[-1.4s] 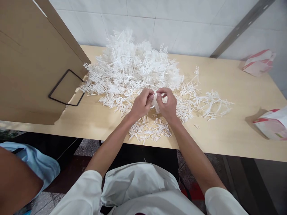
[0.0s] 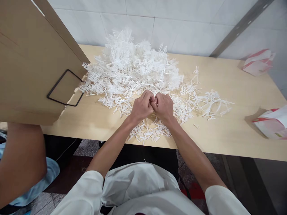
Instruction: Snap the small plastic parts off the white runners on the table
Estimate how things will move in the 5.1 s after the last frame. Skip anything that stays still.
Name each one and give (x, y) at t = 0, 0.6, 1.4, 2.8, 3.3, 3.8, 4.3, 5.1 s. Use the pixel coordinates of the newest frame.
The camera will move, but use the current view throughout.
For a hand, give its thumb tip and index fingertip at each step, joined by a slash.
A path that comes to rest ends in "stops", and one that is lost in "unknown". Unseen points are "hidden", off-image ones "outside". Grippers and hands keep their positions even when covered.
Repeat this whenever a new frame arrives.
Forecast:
left hand: (148, 101)/(152, 101) (153, 97)/(153, 95) (153, 97)/(154, 100) (148, 101)/(149, 103) (156, 96)/(153, 94) (154, 98)/(153, 101) (149, 99)/(151, 102) (150, 98)/(149, 101)
right hand: (154, 99)/(157, 103) (156, 97)/(157, 101) (155, 99)/(155, 101) (152, 101)/(156, 105) (155, 95)/(156, 97) (153, 98)/(155, 102) (154, 97)/(155, 102) (156, 98)/(157, 101)

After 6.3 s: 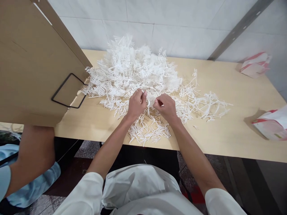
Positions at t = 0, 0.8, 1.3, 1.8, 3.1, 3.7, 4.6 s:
left hand: (149, 93)/(146, 98) (149, 91)/(146, 84) (155, 96)/(153, 96) (155, 95)/(153, 94) (147, 94)/(147, 98) (154, 97)/(152, 99) (153, 94)/(150, 96)
right hand: (156, 99)/(156, 104) (151, 98)/(152, 96) (155, 95)/(154, 91) (154, 95)/(154, 95) (161, 94)/(158, 93) (154, 95)/(153, 96) (153, 97)/(151, 98)

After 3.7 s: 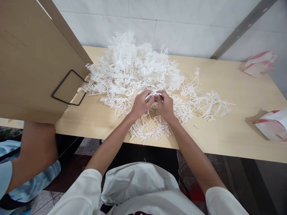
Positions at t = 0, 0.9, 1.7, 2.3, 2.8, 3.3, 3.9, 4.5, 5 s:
white branched plastic runner: (153, 97) (151, 98) (155, 99) (153, 98) (153, 98) (150, 98) (150, 99) (149, 105) (148, 98)
left hand: (155, 96)/(153, 98) (155, 92)/(151, 95) (151, 101)/(154, 100) (148, 98)/(153, 97) (157, 96)/(155, 97) (153, 90)/(151, 91) (154, 94)/(152, 96) (152, 92)/(149, 95) (151, 89)/(146, 87)
right hand: (156, 94)/(154, 95) (154, 96)/(152, 96) (154, 101)/(156, 102) (154, 99)/(154, 97) (153, 98)/(155, 97) (156, 93)/(154, 93) (152, 98)/(154, 98) (155, 100)/(156, 99) (158, 92)/(154, 91)

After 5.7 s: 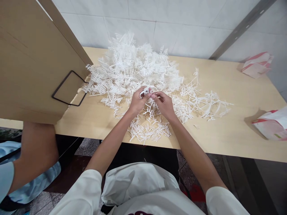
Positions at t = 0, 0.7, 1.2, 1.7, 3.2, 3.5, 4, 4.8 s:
left hand: (154, 92)/(151, 91) (153, 96)/(151, 95) (151, 98)/(151, 97) (153, 91)/(148, 89) (152, 95)/(150, 97) (153, 95)/(152, 96) (154, 96)/(151, 97) (152, 95)/(152, 94)

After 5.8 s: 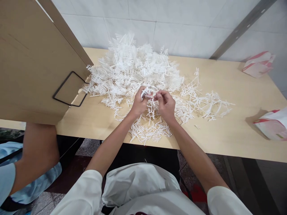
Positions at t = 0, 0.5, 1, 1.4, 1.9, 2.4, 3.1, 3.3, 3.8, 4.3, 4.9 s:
left hand: (154, 93)/(149, 94) (154, 92)/(149, 91) (157, 96)/(151, 95) (155, 95)/(154, 95) (155, 95)/(151, 98) (153, 92)/(148, 88) (153, 89)/(158, 95) (149, 87)/(156, 89) (156, 94)/(152, 94) (156, 94)/(149, 91) (156, 94)/(148, 91)
right hand: (158, 94)/(156, 94) (152, 98)/(151, 94) (155, 97)/(155, 97) (156, 96)/(155, 95) (158, 94)/(157, 96) (161, 91)/(159, 88) (156, 96)/(156, 94) (157, 94)/(159, 93) (158, 93)/(156, 88) (153, 98)/(156, 91) (155, 95)/(158, 91)

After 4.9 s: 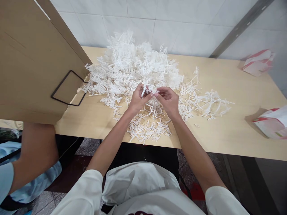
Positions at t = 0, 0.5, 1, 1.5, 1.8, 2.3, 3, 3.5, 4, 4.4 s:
left hand: (156, 93)/(148, 90) (155, 94)/(147, 91) (154, 93)/(148, 92) (153, 94)/(149, 93) (152, 97)/(151, 96) (151, 96)/(150, 95) (155, 93)/(151, 96) (152, 96)/(149, 97) (154, 93)/(149, 96) (156, 99)/(151, 99)
right hand: (155, 94)/(157, 90) (154, 96)/(157, 91) (162, 95)/(159, 94) (154, 95)/(154, 94) (156, 99)/(156, 99) (157, 98)/(156, 101) (152, 95)/(153, 93) (154, 98)/(153, 98) (152, 98)/(152, 94) (152, 100)/(156, 100)

